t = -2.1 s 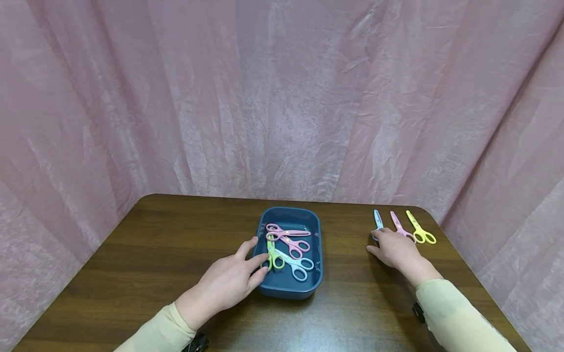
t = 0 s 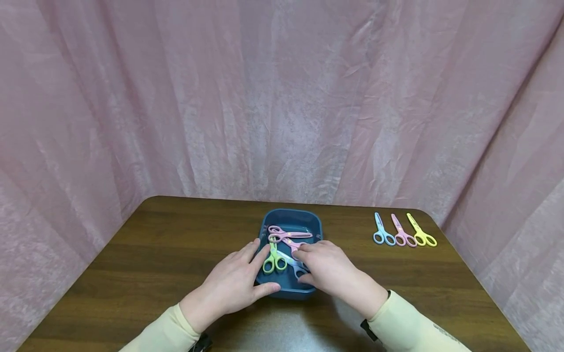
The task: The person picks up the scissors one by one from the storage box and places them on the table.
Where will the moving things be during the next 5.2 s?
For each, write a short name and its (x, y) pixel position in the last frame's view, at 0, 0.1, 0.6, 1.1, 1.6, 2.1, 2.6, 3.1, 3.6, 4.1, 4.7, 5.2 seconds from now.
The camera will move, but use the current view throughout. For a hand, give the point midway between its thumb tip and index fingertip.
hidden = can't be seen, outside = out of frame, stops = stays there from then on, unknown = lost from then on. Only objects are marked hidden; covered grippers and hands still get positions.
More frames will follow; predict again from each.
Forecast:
light blue scissors: (292, 262) (292, 262) (291, 261) (292, 261) (291, 261) (291, 261) (292, 261) (301, 262) (307, 260) (316, 254) (334, 251) (347, 256)

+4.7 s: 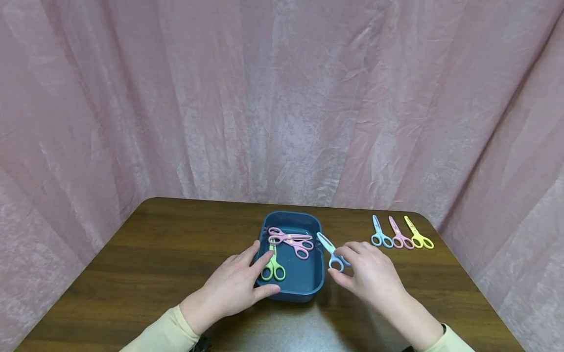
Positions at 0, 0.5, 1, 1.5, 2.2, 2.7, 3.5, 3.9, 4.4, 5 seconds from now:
light blue scissors: (332, 251) (345, 257) (346, 264) (345, 268) (344, 269) (346, 269) (347, 271) (350, 267) (351, 263) (352, 260)
right hand: (330, 262) (342, 265) (344, 274) (342, 279) (343, 285) (343, 285) (339, 293) (341, 286) (342, 280) (342, 277)

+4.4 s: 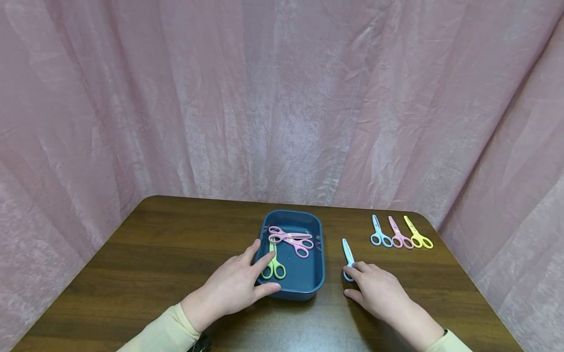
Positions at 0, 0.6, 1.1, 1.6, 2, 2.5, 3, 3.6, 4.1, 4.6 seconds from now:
light blue scissors: (351, 262) (351, 259) (351, 258) (351, 253) (353, 246) (353, 237) (355, 232) (358, 228) (359, 228) (358, 221)
right hand: (341, 279) (341, 276) (342, 275) (342, 270) (342, 262) (342, 250) (344, 244) (346, 240) (347, 240) (339, 235)

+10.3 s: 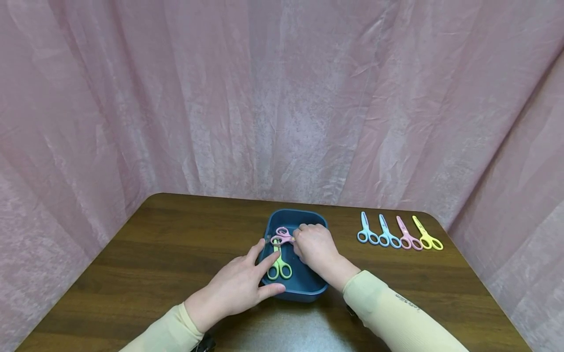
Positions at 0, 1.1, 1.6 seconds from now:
pink scissors: (292, 240) (293, 240) (298, 229)

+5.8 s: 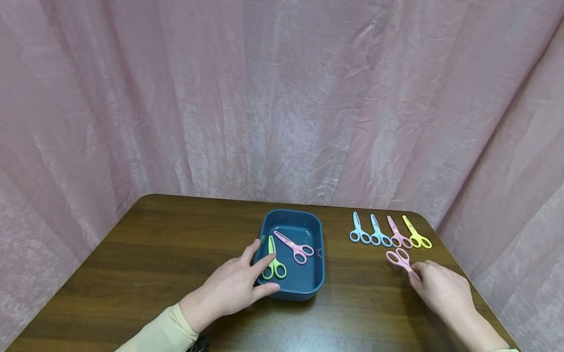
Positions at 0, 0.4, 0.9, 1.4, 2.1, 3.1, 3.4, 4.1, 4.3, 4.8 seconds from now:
pink scissors: (408, 268) (421, 272) (429, 274) (433, 274) (437, 272) (437, 273) (440, 279) stops
right hand: (408, 275) (420, 276) (428, 279) (436, 281) (439, 278) (437, 277) (420, 264) (379, 255) (375, 258) (370, 257)

